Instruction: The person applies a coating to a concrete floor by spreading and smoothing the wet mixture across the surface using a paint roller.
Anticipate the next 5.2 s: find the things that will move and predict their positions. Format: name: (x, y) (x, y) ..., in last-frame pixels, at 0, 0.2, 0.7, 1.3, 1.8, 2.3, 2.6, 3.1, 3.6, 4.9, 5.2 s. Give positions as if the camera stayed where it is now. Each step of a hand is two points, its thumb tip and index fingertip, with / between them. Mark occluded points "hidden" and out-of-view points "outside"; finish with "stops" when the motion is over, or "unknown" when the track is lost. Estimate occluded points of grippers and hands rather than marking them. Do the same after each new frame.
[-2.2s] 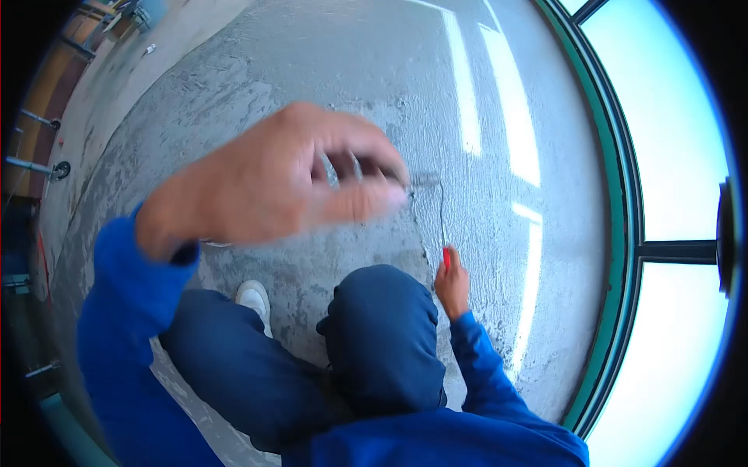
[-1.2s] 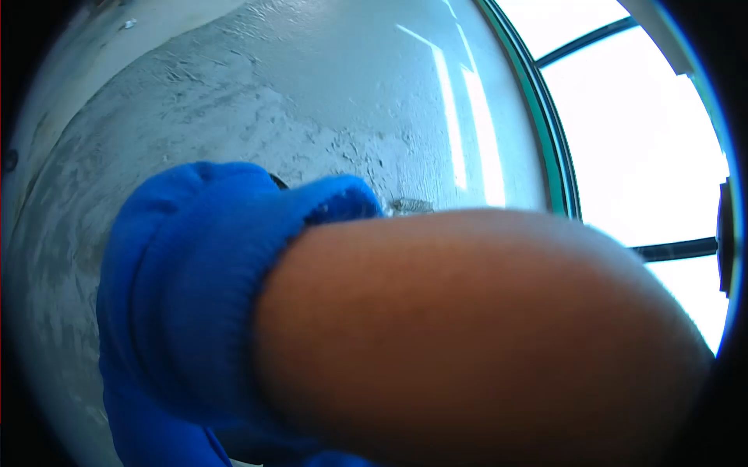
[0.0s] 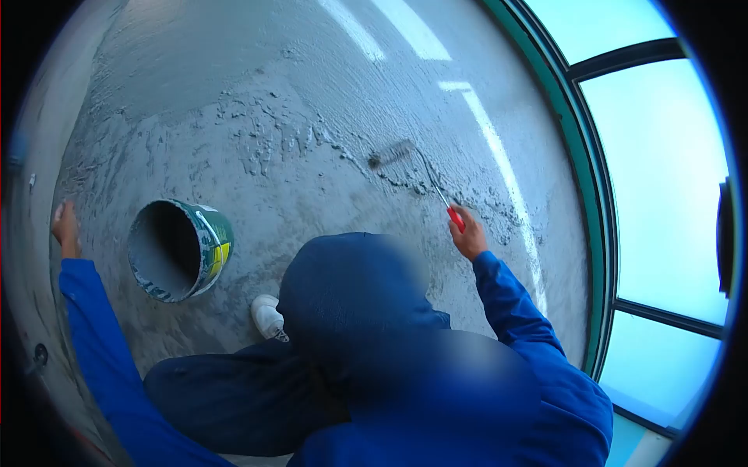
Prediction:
paint roller with red handle: (430, 175) (456, 227) (375, 128) (415, 183) (365, 147) (299, 52) (340, 109) (320, 99) (296, 53) (280, 46) (319, 115)
left hand: (69, 200)/(66, 202) (71, 225)/(67, 227) (68, 238)/(63, 237) (72, 243)/(68, 245) (71, 245)/(67, 244) (68, 271)/(65, 271) (73, 268)/(70, 267) (76, 260)/(72, 261) (73, 283)/(71, 284) (75, 288)/(72, 287) (77, 270)/(75, 271)
right hand: (451, 223)/(453, 207) (477, 277)/(480, 260) (398, 168)/(400, 153) (441, 233)/(441, 215) (393, 192)/(393, 174) (318, 78)/(319, 67) (370, 153)/(368, 136) (348, 139)/(347, 123) (321, 80)/(319, 71) (300, 72)/(301, 63) (348, 159)/(348, 141)

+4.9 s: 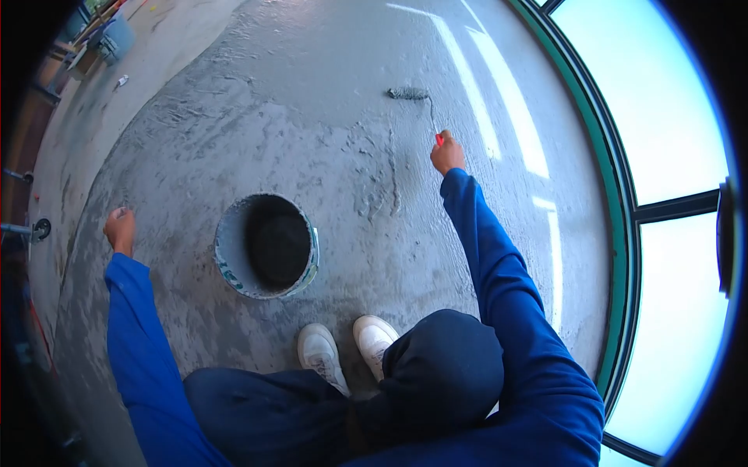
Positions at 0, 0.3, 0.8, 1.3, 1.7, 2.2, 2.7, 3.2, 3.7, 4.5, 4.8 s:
paint roller with red handle: (431, 112) (444, 193) (422, 118) (428, 142) (444, 243) (401, 135) (416, 234) (390, 183) (387, 164) (374, 123) (382, 154)
left hand: (126, 212)/(122, 208) (138, 197)/(133, 196) (139, 200)/(134, 198) (135, 204)/(132, 201) (144, 191)/(139, 188) (138, 198)/(133, 195) (142, 191)/(138, 189) (139, 196)/(134, 194) (133, 200)/(129, 198) stops
right hand: (439, 145)/(442, 137) (453, 242)/(458, 226) (433, 152)/(436, 142) (439, 185)/(442, 175) (454, 299)/(462, 280) (407, 170)/(411, 157) (425, 290)/(431, 273) (396, 231)/(402, 216) (393, 210)/(396, 195) (378, 162)/(382, 151) (391, 200)/(392, 184)

